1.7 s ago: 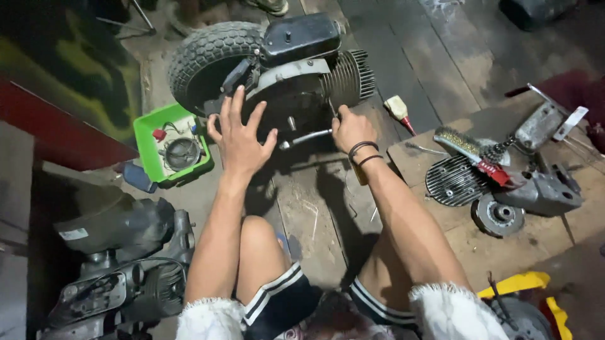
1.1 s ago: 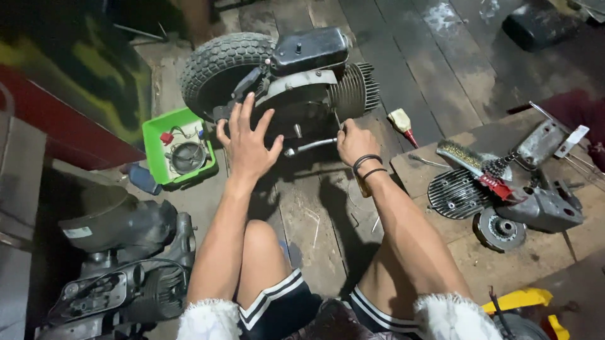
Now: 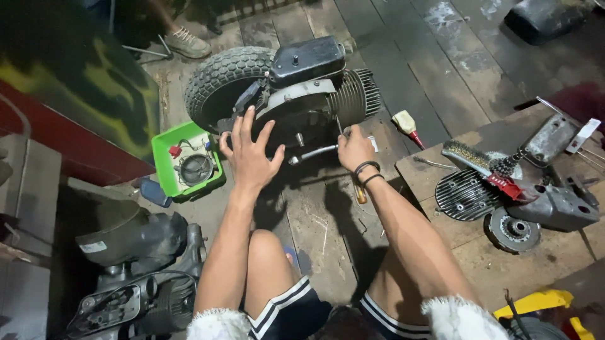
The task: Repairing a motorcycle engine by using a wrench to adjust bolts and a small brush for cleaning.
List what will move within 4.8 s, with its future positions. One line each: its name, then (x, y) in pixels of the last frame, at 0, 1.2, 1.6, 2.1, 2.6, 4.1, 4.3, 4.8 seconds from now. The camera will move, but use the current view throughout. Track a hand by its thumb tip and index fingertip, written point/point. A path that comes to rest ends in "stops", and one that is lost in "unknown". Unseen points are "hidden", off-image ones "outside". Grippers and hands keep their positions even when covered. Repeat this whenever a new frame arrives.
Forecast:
screwdriver with amber handle: (349, 158) (366, 178) (367, 176) (363, 174) (361, 172) (358, 170) (357, 169) (347, 147)
left hand: (282, 146)/(273, 124) (330, 179)/(328, 169) (324, 172)/(320, 172) (319, 172)/(315, 171) (313, 172)/(308, 171) (312, 174)/(307, 172) (309, 171)/(304, 170) (295, 166)/(293, 167)
right hand: (341, 138)/(348, 136) (346, 178)/(353, 177) (348, 176)/(354, 173) (346, 177)/(353, 170) (350, 173)/(357, 165) (354, 173)/(358, 164) (354, 172)/(356, 162) (350, 148)/(356, 143)

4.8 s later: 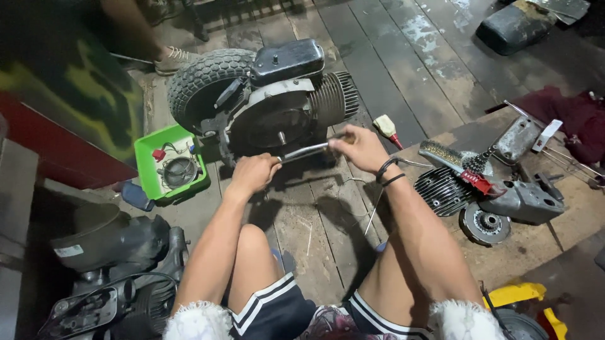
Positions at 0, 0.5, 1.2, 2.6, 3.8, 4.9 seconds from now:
screwdriver with amber handle: (327, 146) (363, 122) (346, 116) (340, 119) (333, 114) (327, 122)
left hand: (277, 166)/(275, 167) (281, 162)/(278, 161) (269, 165)/(263, 160) (265, 154)/(259, 149) (258, 154)/(252, 149) (259, 151)/(252, 148)
right hand: (329, 146)/(336, 142) (341, 119)/(343, 123) (338, 111)/(342, 111) (337, 119)/(336, 114) (328, 113)/(327, 109) (321, 118)/(323, 113)

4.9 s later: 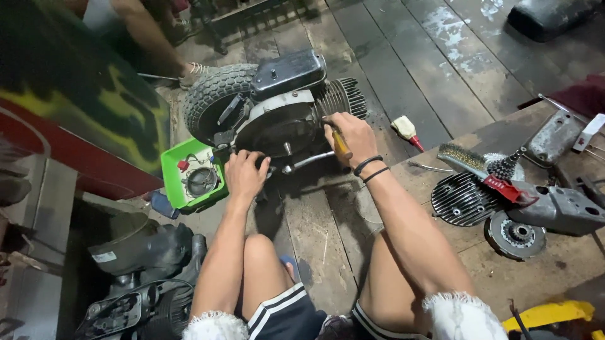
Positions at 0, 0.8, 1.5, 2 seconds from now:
screwdriver with amber handle: (332, 130) (343, 131) (341, 134) (333, 144)
right hand: (325, 127)/(327, 122) (335, 131)/(337, 124) (331, 128)/(334, 128) (329, 141)/(332, 139)

